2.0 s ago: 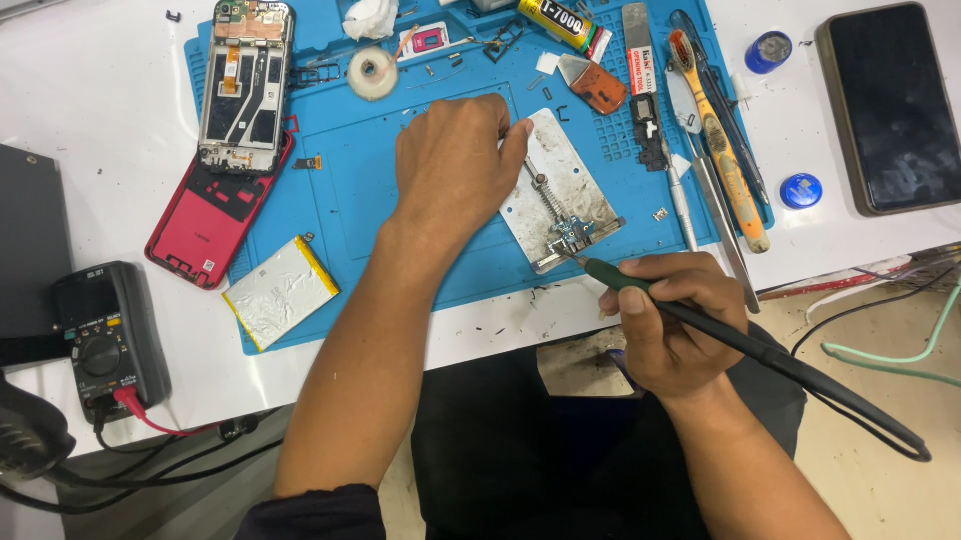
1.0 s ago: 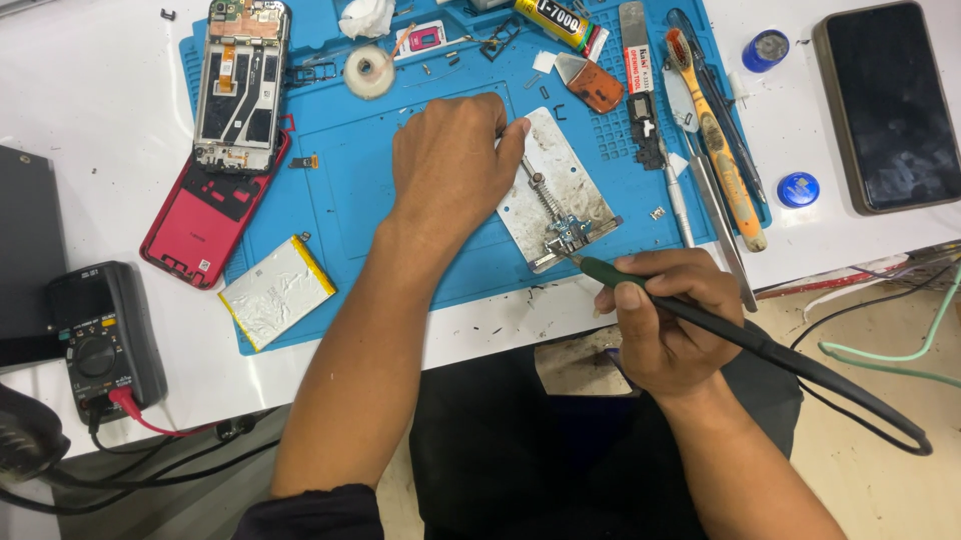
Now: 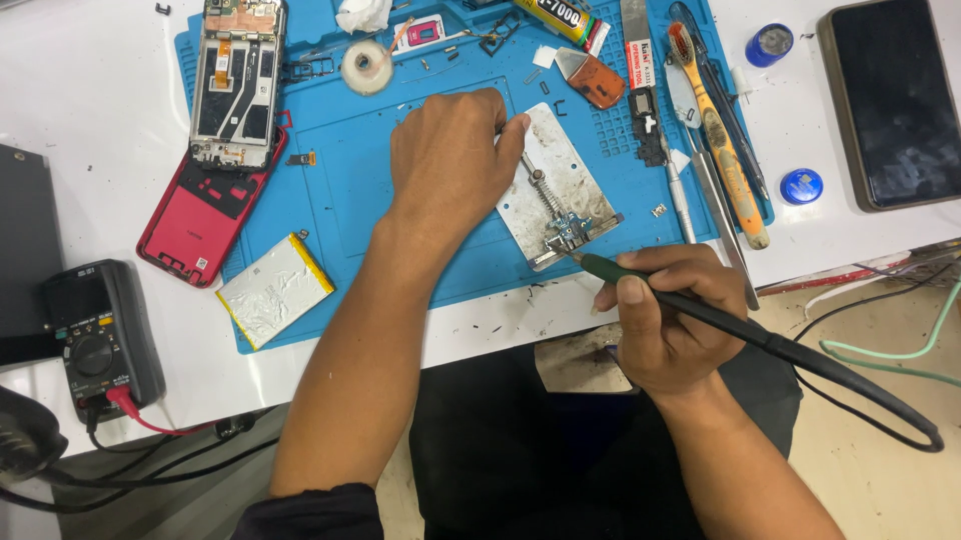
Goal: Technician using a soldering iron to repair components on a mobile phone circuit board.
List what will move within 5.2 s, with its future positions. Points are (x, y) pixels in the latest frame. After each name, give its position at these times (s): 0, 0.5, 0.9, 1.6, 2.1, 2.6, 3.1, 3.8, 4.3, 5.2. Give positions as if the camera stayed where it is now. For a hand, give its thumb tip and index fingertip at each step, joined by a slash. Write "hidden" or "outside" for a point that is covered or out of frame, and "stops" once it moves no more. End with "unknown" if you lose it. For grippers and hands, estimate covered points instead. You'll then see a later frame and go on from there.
green and black soldering iron: (707, 314) (710, 313) (712, 313) (709, 317) (705, 328) (712, 329) (766, 347) (854, 393) stops
left hand: (523, 121)/(495, 141) (523, 121)/(495, 141) (521, 120)/(495, 142) (523, 120)/(495, 140) (523, 121)/(494, 141) (521, 121)/(495, 141) (511, 113)/(494, 137) (453, 38)/outside outside outside
right hand: (635, 278)/(653, 277) (639, 277)/(657, 275) (640, 275)/(656, 277) (636, 280)/(655, 281) (627, 285)/(646, 292) (636, 285)/(655, 291) (691, 291)/(708, 303) (776, 328)/(795, 339) (772, 320)/(792, 334) (759, 314)/(785, 328)

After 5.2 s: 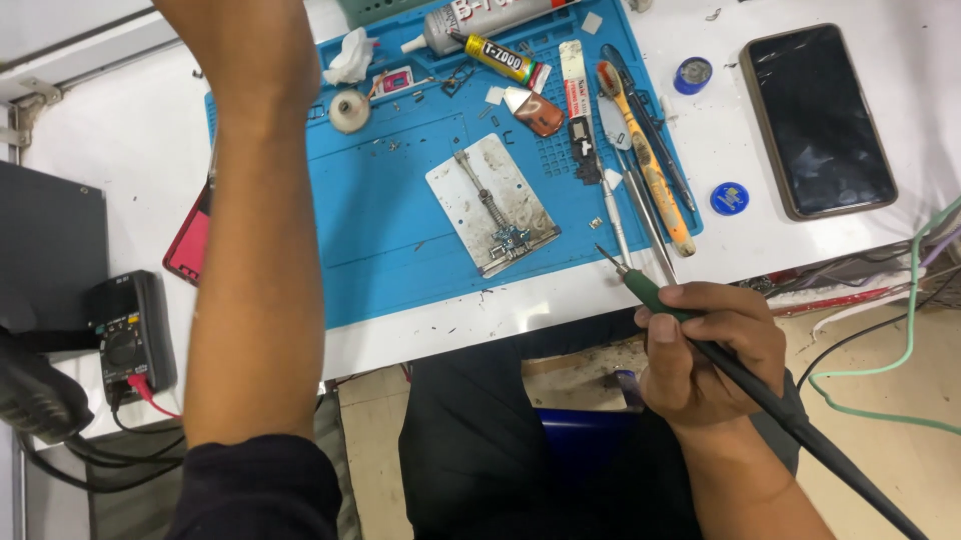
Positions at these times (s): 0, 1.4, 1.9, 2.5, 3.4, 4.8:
green and black soldering iron: (743, 380) (719, 358) (715, 356) stops
left hand: outside (313, 83)/(396, 167) (312, 84)/(396, 169) (307, 86)/(392, 169) (305, 88)/(388, 170) (302, 90)/(385, 177)

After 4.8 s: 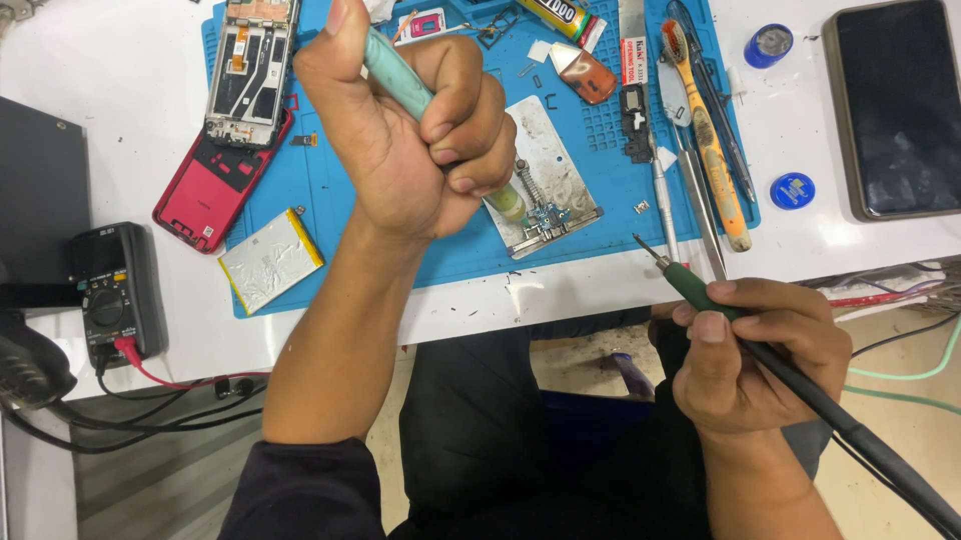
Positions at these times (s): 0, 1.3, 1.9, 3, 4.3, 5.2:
green and black soldering iron: (778, 366) (776, 364) (779, 364) (797, 361) (754, 353) (781, 363)
white spool of desoldering wick: hidden hidden hidden (370, 56) (370, 56) (484, 107)
left hand: (346, 10)/(434, 134) (356, 13)/(437, 135) (351, 9)/(436, 134) outside/(419, 23) (341, 74)/(311, 36) (483, 112)/(505, 107)
right hand: (714, 310)/(751, 319) (713, 307)/(748, 315) (713, 309)/(743, 318) (730, 304)/(763, 313) (685, 292)/(702, 309) (713, 287)/(723, 299)

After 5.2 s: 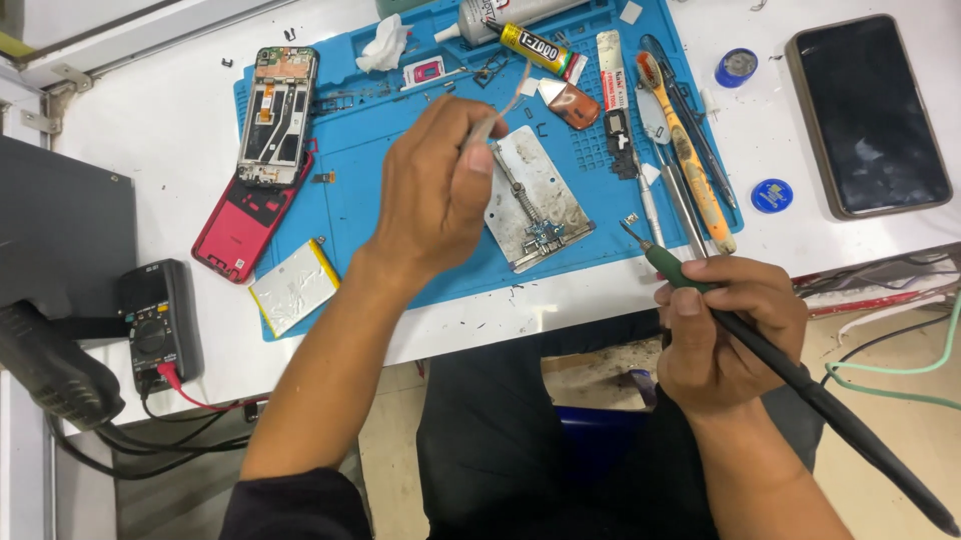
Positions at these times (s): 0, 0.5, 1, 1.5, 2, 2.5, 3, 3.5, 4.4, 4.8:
green and black soldering iron: (766, 353) (709, 307) (693, 319) (694, 325) (692, 332) (673, 338) (664, 339) stops
white spool of desoldering wick: (478, 139) (483, 181) (489, 220) (495, 257) (488, 240) (484, 259) (485, 263) (485, 265) stops
left hand: (475, 144)/(498, 139) (699, 466)/(616, 410) (686, 506)/(617, 489) (531, 258)/(513, 241) (496, 241)/(496, 224) (482, 250)/(494, 250) (493, 251)/(499, 249) (498, 260)/(501, 252) stops
right hand: (697, 286)/(710, 297) (660, 257)/(677, 263) (645, 265)/(659, 272) (644, 268)/(655, 276) (646, 279)/(663, 288) (612, 296)/(633, 301) (595, 292)/(617, 301) (592, 288)/(611, 298) stops

